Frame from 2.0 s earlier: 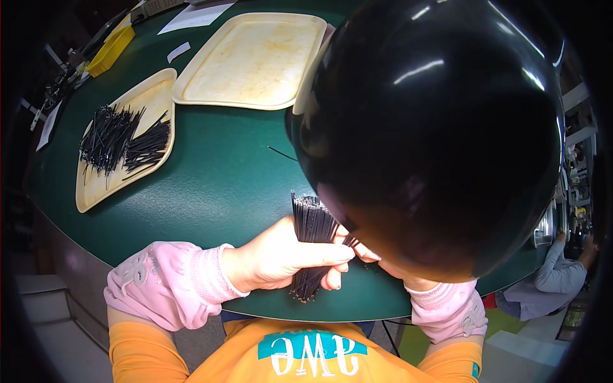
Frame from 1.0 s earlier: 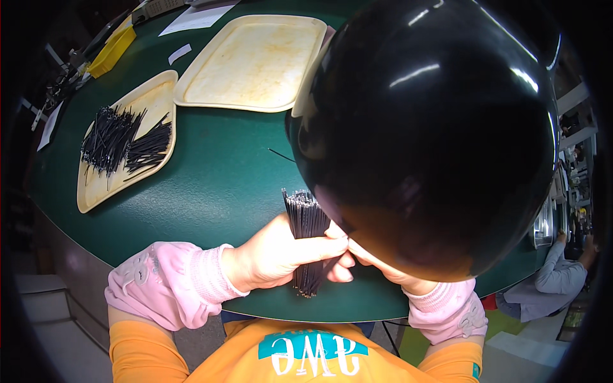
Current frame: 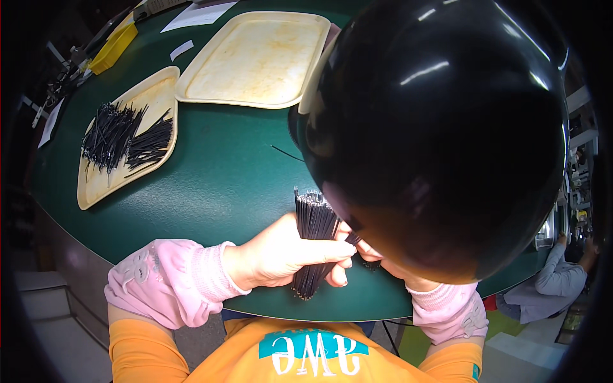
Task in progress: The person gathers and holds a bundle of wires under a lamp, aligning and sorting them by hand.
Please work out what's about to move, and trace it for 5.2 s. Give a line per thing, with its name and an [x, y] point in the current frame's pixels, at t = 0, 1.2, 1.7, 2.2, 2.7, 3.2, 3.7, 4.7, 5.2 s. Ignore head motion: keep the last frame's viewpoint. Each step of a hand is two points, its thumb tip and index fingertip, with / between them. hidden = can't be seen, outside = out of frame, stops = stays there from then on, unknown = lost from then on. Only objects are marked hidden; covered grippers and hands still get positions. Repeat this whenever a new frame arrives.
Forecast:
bundle of black wires: [315, 233] [310, 231] [296, 236] [311, 234] stops
left hand: [350, 245]/[347, 249] [344, 241]/[349, 239] [336, 239]/[343, 236] [351, 252]/[349, 259] [346, 255]/[346, 262] [343, 248]/[348, 251] [344, 243]/[356, 254] [347, 249]/[346, 259] [345, 250]/[350, 256]
right hand: [373, 214]/[357, 239] [364, 235]/[345, 232] [386, 195]/[378, 190] unknown

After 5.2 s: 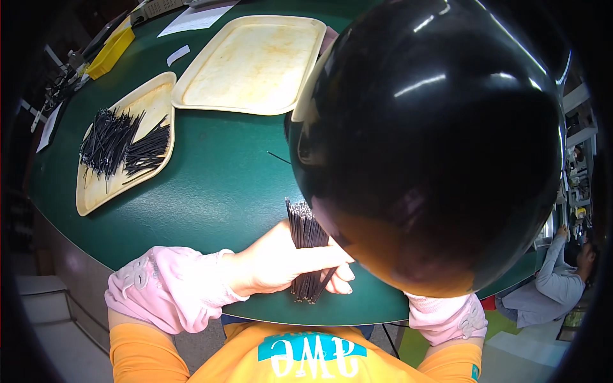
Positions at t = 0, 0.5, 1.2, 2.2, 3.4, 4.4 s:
right hand: [407, 207]/[402, 200] [438, 180]/[429, 168] [446, 176]/[434, 161] [449, 188]/[429, 169] [484, 158]/[442, 111] [371, 228]/[352, 242]

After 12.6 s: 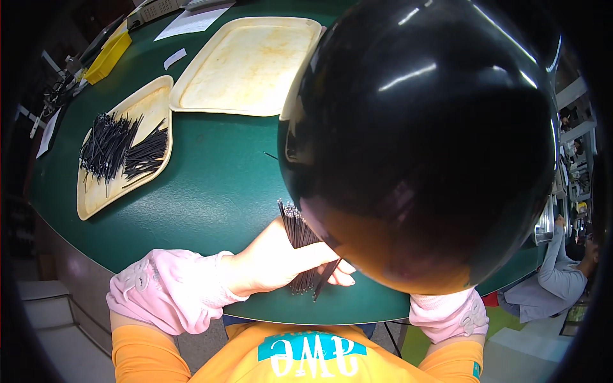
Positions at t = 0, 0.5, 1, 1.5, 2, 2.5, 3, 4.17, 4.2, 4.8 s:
left hand: [341, 248]/[349, 243] [336, 243]/[344, 236] [347, 257]/[343, 263] [341, 258]/[342, 263] [343, 255]/[343, 261] [340, 259]/[345, 263] [339, 259]/[344, 259] stops

